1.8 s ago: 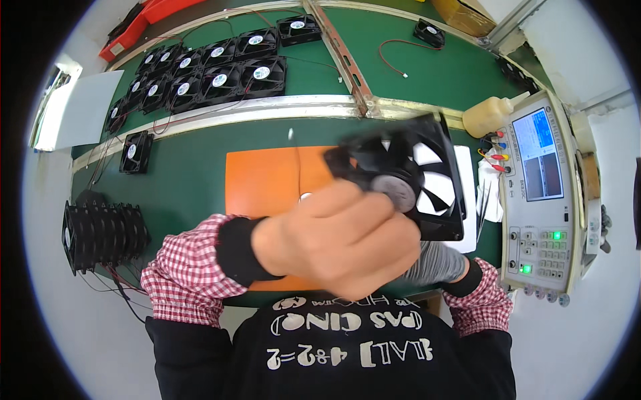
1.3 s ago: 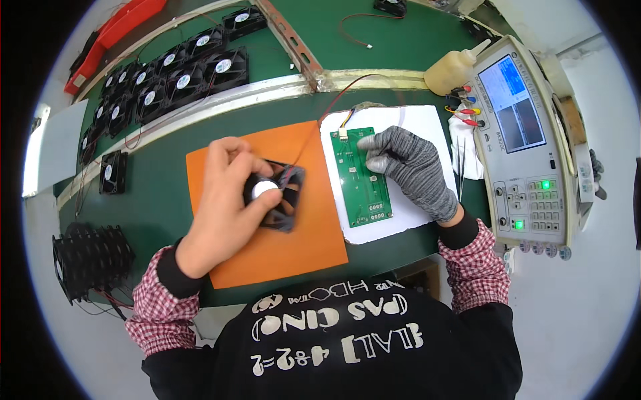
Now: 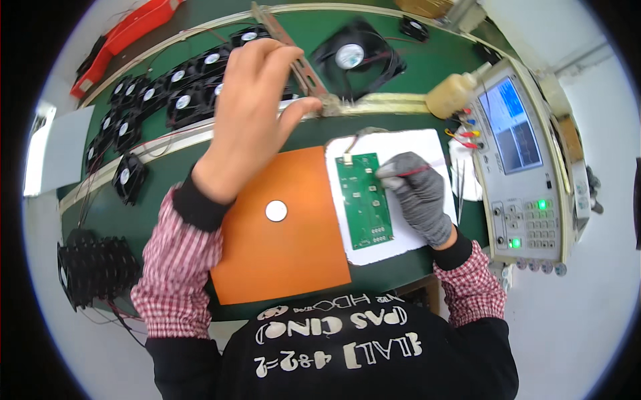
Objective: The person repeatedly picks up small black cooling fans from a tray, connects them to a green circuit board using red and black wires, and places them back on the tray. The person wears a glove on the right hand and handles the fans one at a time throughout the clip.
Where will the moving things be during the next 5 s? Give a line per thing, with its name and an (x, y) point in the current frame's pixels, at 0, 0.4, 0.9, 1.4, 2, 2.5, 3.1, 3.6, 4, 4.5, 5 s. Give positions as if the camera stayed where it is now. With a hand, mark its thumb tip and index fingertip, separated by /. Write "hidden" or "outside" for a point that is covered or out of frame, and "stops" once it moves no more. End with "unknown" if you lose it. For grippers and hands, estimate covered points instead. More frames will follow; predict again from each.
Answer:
black cooling fan: (356, 58) (437, 39) stops
black cooling fan: (186, 106) (343, 162) (260, 199) (291, 219) (202, 380) (331, 42) (378, 22) stops
black cooling fan: (223, 96) (223, 96) (223, 96) (223, 96) (223, 96) (223, 96) (276, 232) (281, 214) (284, 213) (206, 371) (352, 208)
left hand: (298, 102)/(294, 68) (346, 196)/(342, 196) (251, 189)/(245, 170) (299, 251)/(300, 182) (158, 336)/(235, 328) (300, 92)/(288, 17) (258, 251)/(296, 240) (264, 218)/(271, 176) (292, 250)/(296, 171) (189, 334)/(238, 335) (304, 187)/(274, 90)
right hand: (382, 183)/(383, 172) (355, 251)/(338, 205) (376, 196)/(371, 186) (369, 195)/(361, 188) (368, 195)/(366, 188) (373, 186)/(375, 178) (378, 220)/(357, 202) (373, 187)/(371, 180) (370, 192)/(370, 184) stops

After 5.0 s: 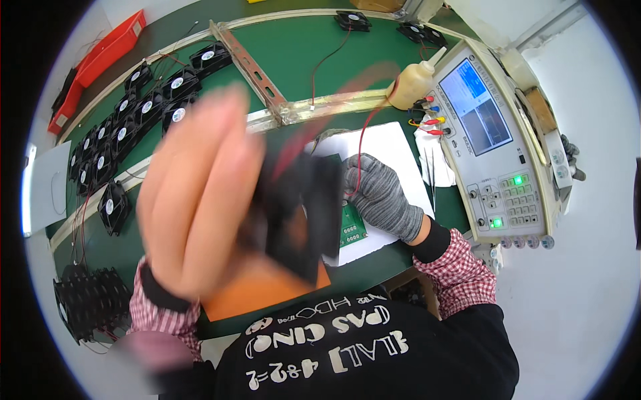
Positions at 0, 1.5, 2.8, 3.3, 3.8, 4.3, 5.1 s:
black cooling fan: (295, 210) (340, 18) stops
black cooling fan: (178, 116) (249, 223) (222, 340) (314, 17) stops
black cooling fan: (180, 85) (180, 85) (180, 85) (193, 97) (94, 181) (251, 229) outside
left hand: (262, 196)/(209, 105) (222, 222)/(251, 200) (219, 267)/(169, 220) (202, 110)/(187, 73) (108, 172)/(85, 140) (254, 230)/(239, 181) (145, 377)/(252, 394)
right hand: (340, 194)/(338, 186) (345, 187)/(339, 179) (345, 191)/(340, 187) (345, 188)/(348, 165) (351, 199)/(339, 190) (344, 194)/(345, 184) (335, 202)/(335, 190)

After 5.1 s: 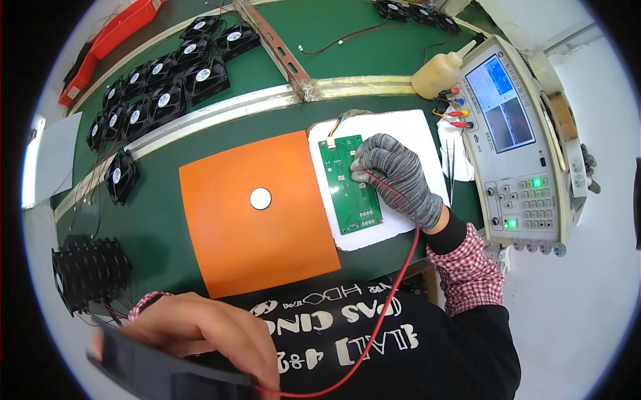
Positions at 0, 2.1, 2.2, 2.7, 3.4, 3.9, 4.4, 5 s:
black cooling fan: (170, 372) (391, 8) stops
black cooling fan: (205, 78) (287, 286) (272, 355) (229, 310) (399, 5) stops
black cooling fan: (236, 39) (236, 39) (236, 39) (236, 39) (325, 163) (207, 159) (271, 197) (293, 277)
left hand: (128, 322)/(240, 357) (284, 270)/(261, 235) (253, 354)/(213, 338) (210, 283)/(144, 228) (317, 188)/(331, 134) (224, 182)/(193, 115) (285, 234)/(283, 158) (285, 290)/(247, 257)
right hand: (354, 180)/(356, 168) (356, 181)/(363, 171) (357, 181)/(363, 171) (357, 181)/(363, 172) (360, 175)/(354, 145) (366, 168)/(362, 159) (360, 175)/(360, 167) (357, 178)/(358, 169)

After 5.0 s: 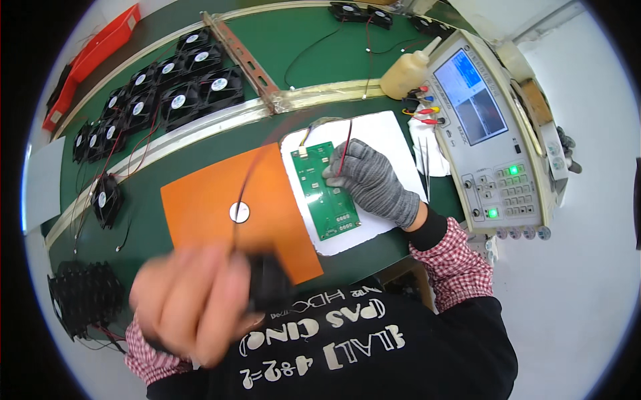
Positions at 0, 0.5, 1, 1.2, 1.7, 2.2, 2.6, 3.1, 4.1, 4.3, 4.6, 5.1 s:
black cooling fan: (260, 283) (150, 369) (336, 11) stops
black cooling fan: (220, 87) (220, 87) (223, 87) (267, 120) (160, 160) (245, 217) (245, 215) (115, 336) (308, 23) stops
black cooling fan: (180, 104) (180, 104) (180, 104) (180, 104) (180, 104) (180, 104) (180, 104) (180, 104) (314, 243) (197, 173) (198, 177) (253, 214)
left hand: (267, 300)/(221, 268) (139, 328)/(198, 321) (243, 105)/(234, 50) (270, 157)/(289, 94) (162, 186)/(182, 151) (252, 253)/(243, 173) (257, 250)/(248, 174) (170, 384)/(189, 348) (264, 253)/(272, 253) (180, 214)/(186, 207) (201, 220)/(202, 212) (268, 252)/(255, 180)
right hand: (331, 185)/(331, 175) (332, 184)/(333, 176) (339, 172)/(341, 164) (345, 167)/(354, 139) (353, 168)/(346, 159) (334, 183)/(340, 173) (333, 185)/(333, 174) (330, 187)/(331, 178) (326, 212)/(300, 184) (346, 185)/(332, 172) (340, 174)/(336, 164) (340, 182)/(331, 173)

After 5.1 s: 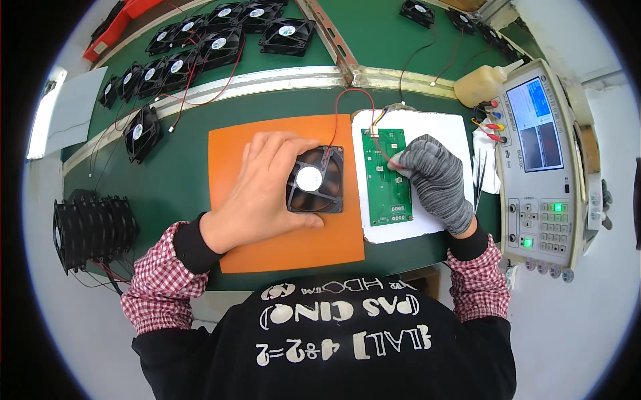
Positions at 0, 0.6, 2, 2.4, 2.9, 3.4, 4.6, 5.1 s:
black cooling fan: (314, 180) (203, 340) (440, 6) stops
black cooling fan: (286, 35) (286, 35) (243, 102) (260, 140) (301, 183) (170, 345) (434, 7) (434, 7)
black cooling fan: hidden hidden hidden hidden hidden hidden (175, 7) (316, 172)
left hand: (312, 224)/(322, 145) (174, 306)/(206, 266) (251, 134)/(221, 69) (265, 167)/(247, 102) (306, 221)/(319, 141) (199, 329)/(226, 302) (213, 61)/(125, 4) (317, 199)/(307, 135)
right hand: (400, 170)/(395, 159) (392, 171)/(393, 161) (409, 218)/(403, 205) (416, 173)/(412, 174) (396, 170)/(394, 159) (392, 171)/(395, 162) (394, 279)/(391, 276) (397, 166)/(392, 156)

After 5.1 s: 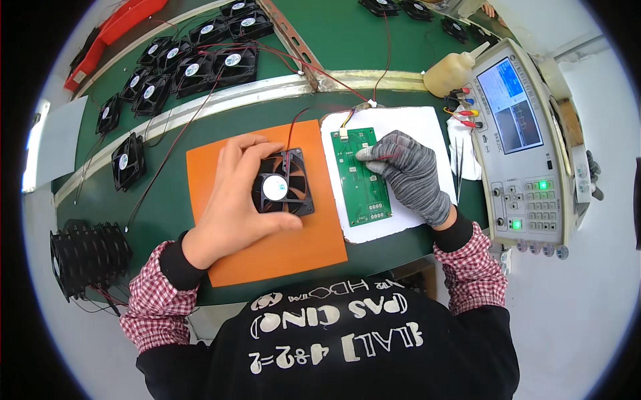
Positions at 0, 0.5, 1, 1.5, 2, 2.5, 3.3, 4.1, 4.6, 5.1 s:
black cooling fan: (280, 185) (300, 325) (271, 381) (367, 5) outside outside outside hidden hidden hidden
black cooling fan: (234, 63) (234, 63) (234, 63) (234, 63) (298, 76) (273, 191) (165, 302) outside stops
black cooling fan: (150, 95) (150, 95) (150, 95) (150, 95) (150, 95) (150, 95) (150, 95) (209, 64) (187, 79) (306, 233)
left hand: (293, 209)/(275, 147) (288, 298)/(255, 270) (187, 309)/(207, 284) (283, 58)/(283, 29) (279, 137)/(276, 132) (275, 198)/(264, 166) (166, 344)/(268, 308) (234, 59)/(194, 56) (193, 87)/(192, 60) (290, 290)/(335, 281)
right hand: (370, 167)/(363, 157) (366, 168)/(364, 160) (366, 170)/(365, 161) (371, 163)/(371, 153) (345, 284)/(331, 272) (371, 162)/(363, 151) (372, 168)/(369, 159) (372, 161)/(374, 149) (369, 164)/(371, 154) (356, 209)/(331, 195)

